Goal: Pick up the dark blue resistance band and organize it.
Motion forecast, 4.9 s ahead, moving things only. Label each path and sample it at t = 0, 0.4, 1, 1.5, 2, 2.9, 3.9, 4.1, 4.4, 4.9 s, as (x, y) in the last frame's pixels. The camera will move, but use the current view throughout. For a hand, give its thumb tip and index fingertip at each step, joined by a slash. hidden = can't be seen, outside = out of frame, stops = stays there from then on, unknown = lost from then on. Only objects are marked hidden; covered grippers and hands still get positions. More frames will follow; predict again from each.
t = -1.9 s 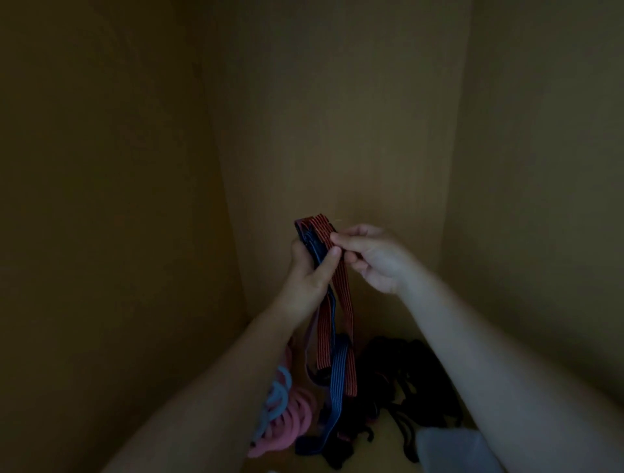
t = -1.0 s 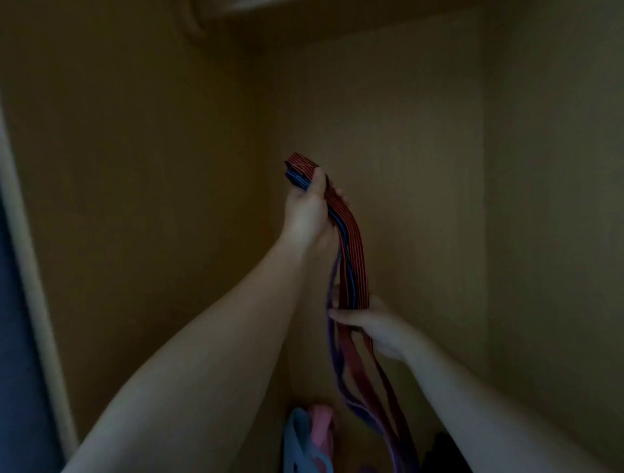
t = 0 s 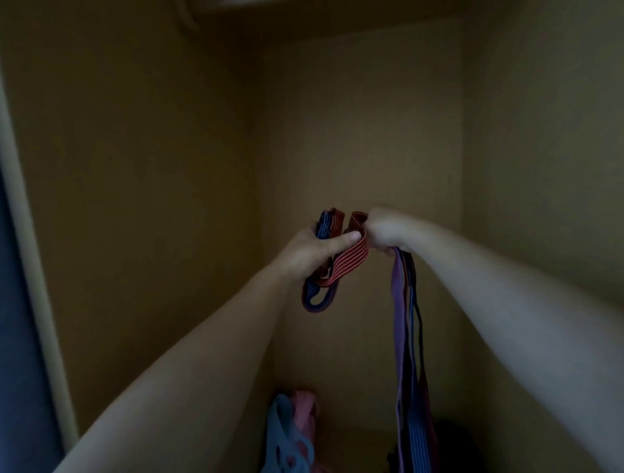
red, blue and purple striped bands: (356, 249) (352, 260) (353, 287) (342, 286) (351, 266) (334, 327) (354, 413) (348, 414) (341, 424) (355, 448)
left hand: (364, 236)/(353, 235) (371, 247)/(360, 259) (386, 286)/(358, 278) (351, 286)/(343, 274) (291, 281)/(278, 273) (339, 320)/(328, 299) (375, 393)/(363, 367) (366, 403)/(366, 382) (354, 404)/(357, 384) (368, 420)/(367, 412)
right hand: (368, 240)/(369, 245) (369, 241)/(372, 249) (366, 252)/(368, 264) (355, 262)/(356, 264) (376, 297)/(380, 301) (350, 326)/(350, 309) (343, 328)/(346, 346) (338, 334)/(344, 347) (347, 346)/(351, 356) (383, 385)/(388, 400)

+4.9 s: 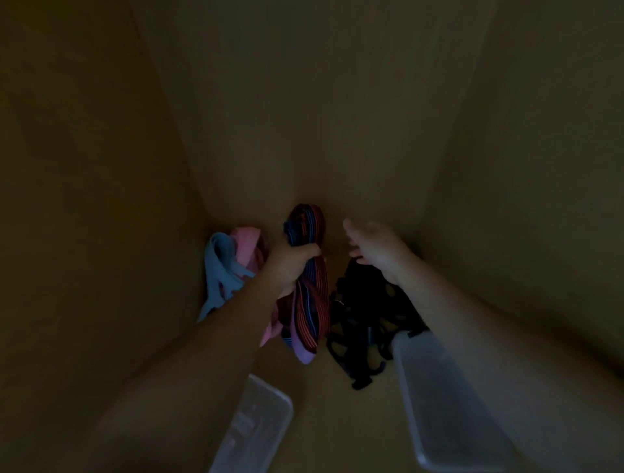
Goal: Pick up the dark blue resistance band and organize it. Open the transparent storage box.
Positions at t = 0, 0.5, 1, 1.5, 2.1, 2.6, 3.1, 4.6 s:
red, blue and purple striped bands: (307, 281) (314, 288) (313, 303) (317, 285) (313, 281) (315, 297) (306, 309) (306, 309)
black straps with hooks: (371, 314) (371, 314) (376, 305) (386, 297) (393, 291) (392, 294) (396, 286) (396, 286)
clear plastic lids: (253, 426) (253, 426) (253, 426) (253, 426) (253, 426) (253, 426) (253, 426) (217, 453)
left hand: (323, 252)/(323, 244) (316, 266)/(309, 255) (322, 271)/(319, 254) (320, 305)/(322, 283) (340, 299)/(344, 267) (322, 284)/(329, 271) (246, 344)/(246, 324) outside/(214, 406)
right hand: (345, 215)/(348, 230) (354, 230)/(361, 250) (347, 277)/(347, 261) (367, 333)/(355, 278) (370, 310)/(368, 273) (365, 290)/(365, 275) (316, 288)/(315, 289) (250, 424)/(257, 418)

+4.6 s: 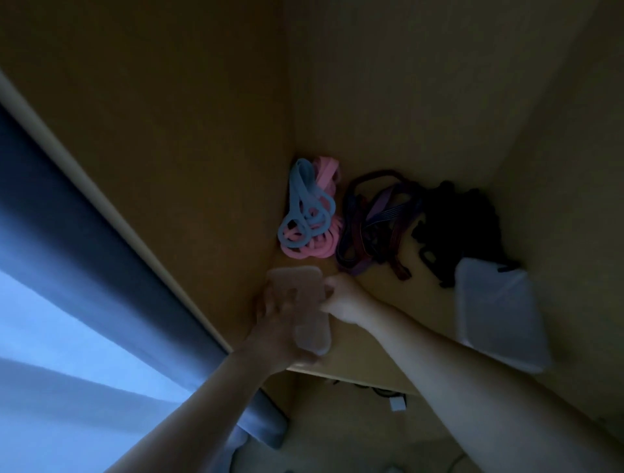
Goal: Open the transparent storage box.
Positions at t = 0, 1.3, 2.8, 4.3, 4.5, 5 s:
black straps with hooks: (460, 229) (460, 229) (460, 229) (453, 220) (453, 221) (441, 227)
transparent storage box: (499, 314) (494, 314) (497, 308) (453, 281) (449, 282) (391, 287)
left hand: (322, 360)/(295, 284) (343, 327)/(343, 326) (422, 319)/(433, 296) (425, 285)/(425, 267) (422, 278)/(423, 270) (363, 287)/(367, 284)
right hand: (318, 306)/(323, 305) (468, 305)/(471, 306) (469, 265)/(481, 279) (477, 258)/(486, 240) (469, 255)/(468, 246) (476, 235)/(476, 216)

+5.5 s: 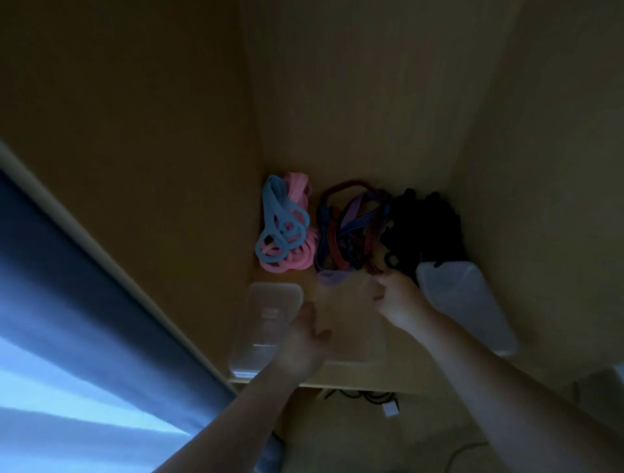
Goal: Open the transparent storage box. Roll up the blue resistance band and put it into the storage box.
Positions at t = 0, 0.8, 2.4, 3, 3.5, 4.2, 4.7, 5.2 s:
light blue resistance band: (281, 220) (281, 220) hidden (275, 222) (274, 223) (289, 183) (330, 147) (338, 128)
left hand: (326, 332)/(325, 306) (286, 278)/(287, 261) (279, 268)/(278, 247) (266, 275)/(281, 264) (272, 269)/(283, 255) (274, 228)/(279, 211) (308, 122)/(300, 123) (319, 139)/(312, 132)
right hand: (373, 295)/(364, 286) (305, 220)/(306, 220) unknown

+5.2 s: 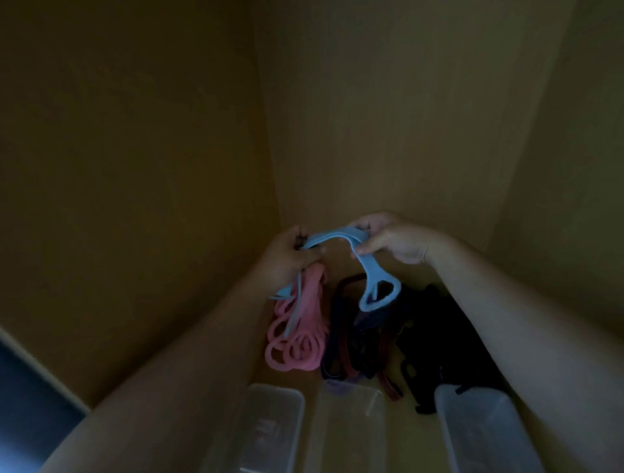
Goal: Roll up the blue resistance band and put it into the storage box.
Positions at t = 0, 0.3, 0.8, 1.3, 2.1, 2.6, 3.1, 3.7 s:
light blue resistance band: (343, 239) (340, 251) (329, 244) (333, 266) (328, 250) (327, 255) (343, 238) (354, 257)
left hand: (323, 250)/(315, 244) (319, 253)/(314, 241) (319, 255)/(311, 252) (311, 267)/(313, 260) (316, 250)/(312, 247) (315, 251)/(308, 255) (321, 270)/(315, 238) (340, 250)/(346, 247)
right hand: (353, 256)/(340, 243) (359, 271)/(348, 258) (342, 262)/(342, 254) (355, 297)/(357, 286) (345, 279)/(341, 277) (353, 284)/(346, 274) (343, 235)/(343, 221) (357, 219)/(352, 214)

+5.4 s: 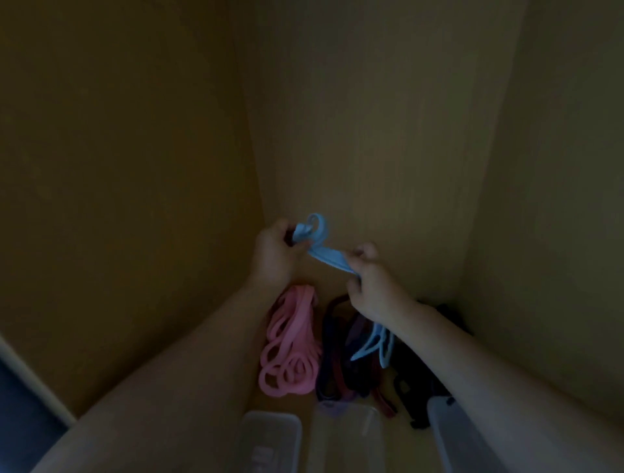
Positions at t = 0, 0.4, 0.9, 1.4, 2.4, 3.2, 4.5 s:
light blue resistance band: (329, 256) (339, 271) (351, 274) (345, 241) (329, 256) (335, 259) (347, 304)
left hand: (310, 242)/(305, 233) (321, 273)/(326, 268) (327, 276)/(337, 263) (327, 243)/(323, 235) (299, 254)/(301, 250) (313, 273)/(312, 255) (338, 302)/(358, 294)
right hand: (350, 275)/(339, 248) (350, 246)/(336, 250) (344, 252)/(338, 252) (335, 250)/(325, 243) (350, 248)/(334, 244) (346, 247)/(341, 253) (360, 303)/(357, 295)

